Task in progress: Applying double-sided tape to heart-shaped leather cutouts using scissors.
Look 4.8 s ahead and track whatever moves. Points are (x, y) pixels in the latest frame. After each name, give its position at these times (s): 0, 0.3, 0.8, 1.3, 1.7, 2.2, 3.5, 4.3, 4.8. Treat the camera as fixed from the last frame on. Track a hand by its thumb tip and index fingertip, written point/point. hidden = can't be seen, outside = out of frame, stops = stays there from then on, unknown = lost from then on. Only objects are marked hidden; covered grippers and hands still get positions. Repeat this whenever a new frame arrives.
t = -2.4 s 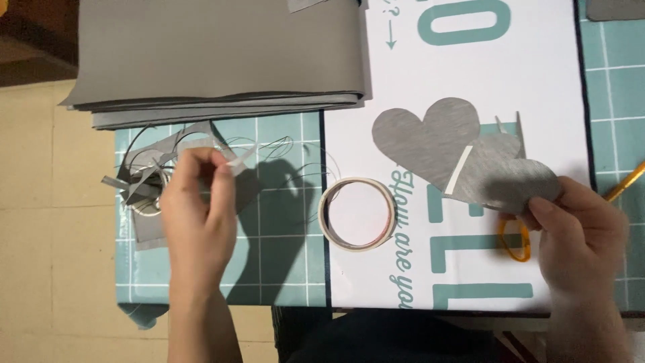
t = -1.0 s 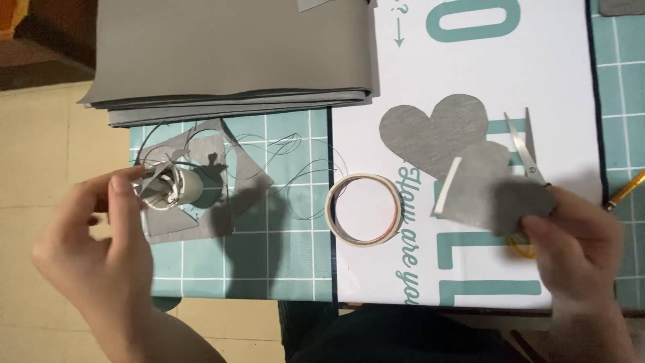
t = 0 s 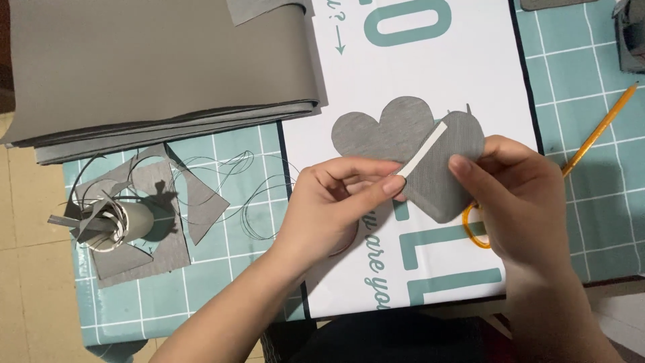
small gray leather heart: (445, 169) (429, 165) (400, 161) (394, 155) (407, 174) (405, 216) (401, 195) stops
white tape backing strip: (423, 149) (425, 154) hidden hidden hidden (411, 190) (400, 170) stops
left hand: (396, 187)/(401, 168) (399, 187)/(398, 181) (396, 187)/(399, 187) (398, 192)/(399, 188) (391, 185)/(395, 185) (398, 190)/(401, 190) (406, 186)/(402, 182) (402, 191)/(403, 186) (406, 190)/(399, 189)
right hand: (455, 162)/(456, 164) (408, 174)/(416, 173) (411, 178)/(418, 177) (414, 173)/(422, 178) (418, 178)/(422, 180) (420, 187)/(427, 193) (424, 192)/(428, 188) (421, 193)/(425, 190) (419, 196)/(422, 190)

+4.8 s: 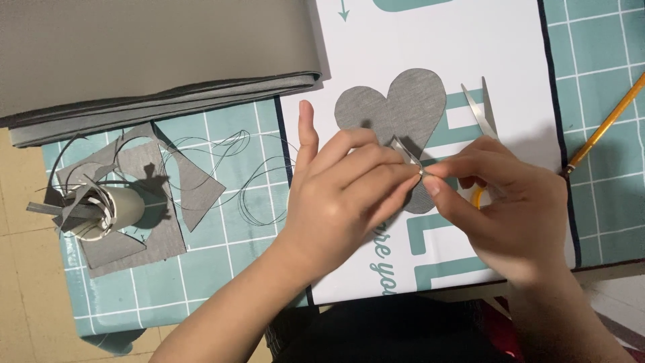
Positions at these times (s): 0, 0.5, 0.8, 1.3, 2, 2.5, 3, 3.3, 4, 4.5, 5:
small gray leather heart: (409, 184) (400, 185) (396, 187) (396, 185) (426, 174) (422, 182) (431, 190) (431, 156) (408, 122) (406, 127) (405, 128)
white tape backing strip: (407, 154) (411, 167) (410, 168) (397, 161) (57, 212) hidden hidden hidden hidden hidden hidden
left hand: (418, 173)/(409, 171) (407, 167)/(398, 173) (406, 173)/(398, 179) (390, 160)/(383, 168) (34, 218)/(45, 222) (71, 232)/(80, 223) (386, 218)/(378, 214) (388, 141)/(382, 142) (375, 111)/(368, 118) (375, 115)/(366, 121) (374, 117)/(367, 124)
right hand: (429, 179)/(434, 172) (425, 176)/(425, 172) (428, 178)/(432, 175) (433, 176)/(433, 174) (474, 169)/(474, 169) (477, 176)/(468, 172) (497, 154)/(471, 172) (486, 141)/(478, 90) (439, 103)/(441, 91) (434, 109)/(438, 101) (434, 105)/(437, 99)

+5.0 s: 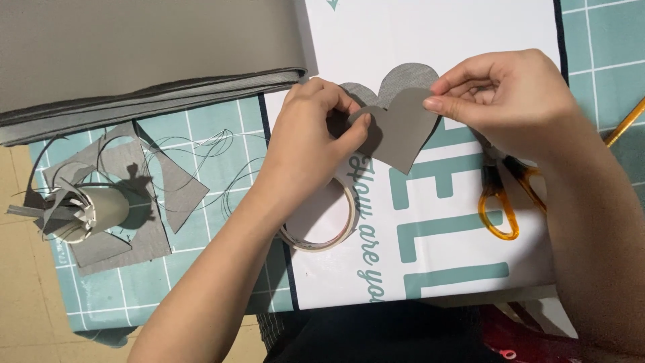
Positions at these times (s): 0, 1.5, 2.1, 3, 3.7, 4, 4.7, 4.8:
left hand: (363, 118)/(356, 126) (363, 120)/(354, 120) (389, 161)/(423, 118) (406, 159)/(420, 120) (375, 128)/(387, 115) (391, 156)/(399, 116) (366, 126)/(385, 112) (358, 120)/(381, 103)
right hand: (429, 105)/(434, 97) (424, 113)/(431, 104) (421, 117)/(426, 106) (420, 119)/(425, 107) (421, 115)/(426, 108) (425, 119)/(429, 111) (421, 114)/(429, 104) (420, 113)/(428, 107)

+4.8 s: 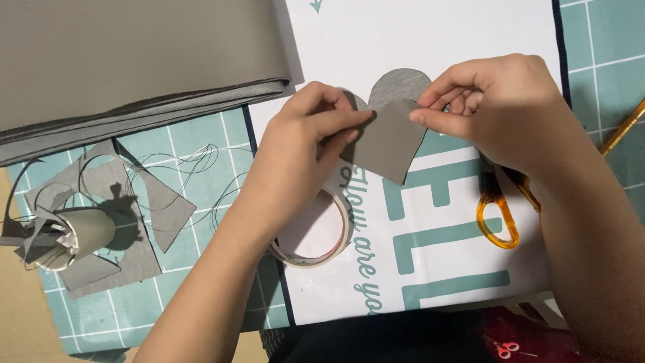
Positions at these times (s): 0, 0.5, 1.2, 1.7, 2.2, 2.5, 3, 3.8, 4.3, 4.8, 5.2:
small gray leather heart: (387, 140) (385, 139) (392, 140) (397, 135) (383, 133) (380, 136) (380, 135) (379, 138) (385, 142) (389, 162) (425, 232)
large gray leather heart: (383, 100) (383, 100) (383, 100) (383, 100) (383, 100) (383, 100) (383, 100) (383, 100) (381, 115) (382, 130) (433, 214)
left hand: (348, 131)/(371, 114) (338, 132)/(357, 111) (346, 148)/(382, 148) (372, 163)/(402, 152) (380, 204)/(402, 160) (402, 225)/(398, 175) (423, 225)/(401, 186) (417, 227)/(408, 162) (381, 170)/(345, 109) (361, 156)/(357, 152) (419, 297)/(273, 166)
right hand: (413, 120)/(422, 113) (413, 121)/(421, 111) (413, 125)/(422, 115) (413, 124)/(435, 99) (413, 127)/(437, 112) (405, 146)/(436, 110) (408, 135)/(435, 109) (400, 147)/(435, 114) (391, 165)/(408, 78) (407, 142)/(416, 113) (475, 211)/(476, 253)

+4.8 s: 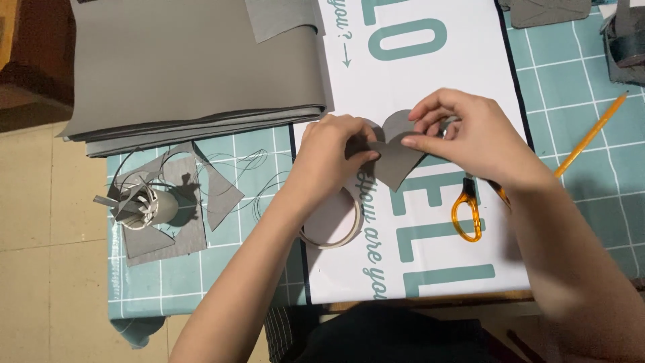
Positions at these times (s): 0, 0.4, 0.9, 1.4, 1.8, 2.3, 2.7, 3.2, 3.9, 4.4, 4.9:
small gray leather heart: (393, 158) (413, 184) (396, 241) (421, 226) (406, 237) (420, 222) (407, 210) (406, 195) (392, 169) stops
large gray leather heart: (388, 135) (418, 172) (420, 208) (408, 221) (403, 221) (414, 193) (406, 178) (410, 166) (403, 162) stops
orange-handled scissors: (472, 179) (472, 179) (472, 179) (472, 179) (472, 179) (472, 179) (472, 179) (472, 179) (472, 179) (480, 184) (486, 201)
left hand: (373, 155)/(370, 150) (406, 210)/(325, 124) (405, 229)/(426, 190) (383, 237)/(413, 186) (394, 227)/(414, 197) (397, 231)/(378, 242) (384, 203)/(369, 219) (394, 187)/(366, 205) (366, 145)/(361, 116) (336, 235)/(332, 234) (309, 251)/(311, 242)
right hand: (405, 144)/(411, 125) (446, 174)/(446, 195) (422, 218)/(416, 226) (470, 213)/(417, 225) (410, 235)/(418, 226) (409, 215)/(422, 210) (438, 184)/(443, 179) (418, 167)/(419, 181) (466, 189)/(494, 196) (482, 235)/(526, 203) (516, 244)/(517, 203)

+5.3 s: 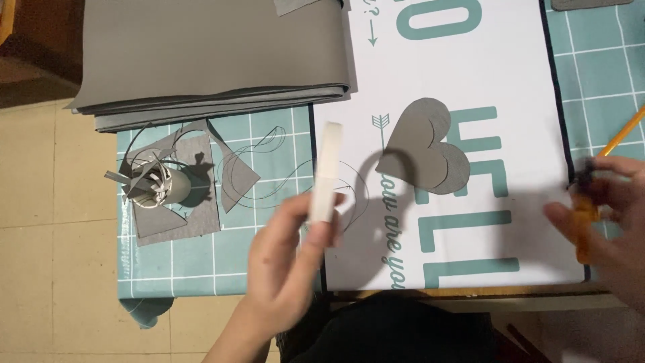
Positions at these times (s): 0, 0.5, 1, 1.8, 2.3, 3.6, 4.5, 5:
double-sided tape roll: (326, 173) (407, 212) (400, 200) (393, 174) (397, 179) (294, 146) (306, 143) (306, 143)
orange-handled scissors: (582, 187) (525, 194) (560, 195) (511, 212) (487, 234) (510, 190) (456, 123) (460, 127)
short white tape piece: hidden hidden hidden (444, 173) (455, 200) (414, 147) hidden hidden
left hand: (319, 228)/(337, 203) (439, 260)/(438, 231) (430, 233)/(422, 217) (411, 214)/(411, 211) (414, 229)/(416, 205) (323, 155)/(319, 158) (397, 156)/(408, 144) (411, 152)/(419, 151)
right hand: (549, 212)/(590, 165) (448, 237)/(487, 188) (471, 223)/(512, 185) (470, 255)/(495, 204) (461, 263)/(468, 212) (480, 211)/(500, 187) (445, 163)/(459, 135) (449, 167)/(463, 136)

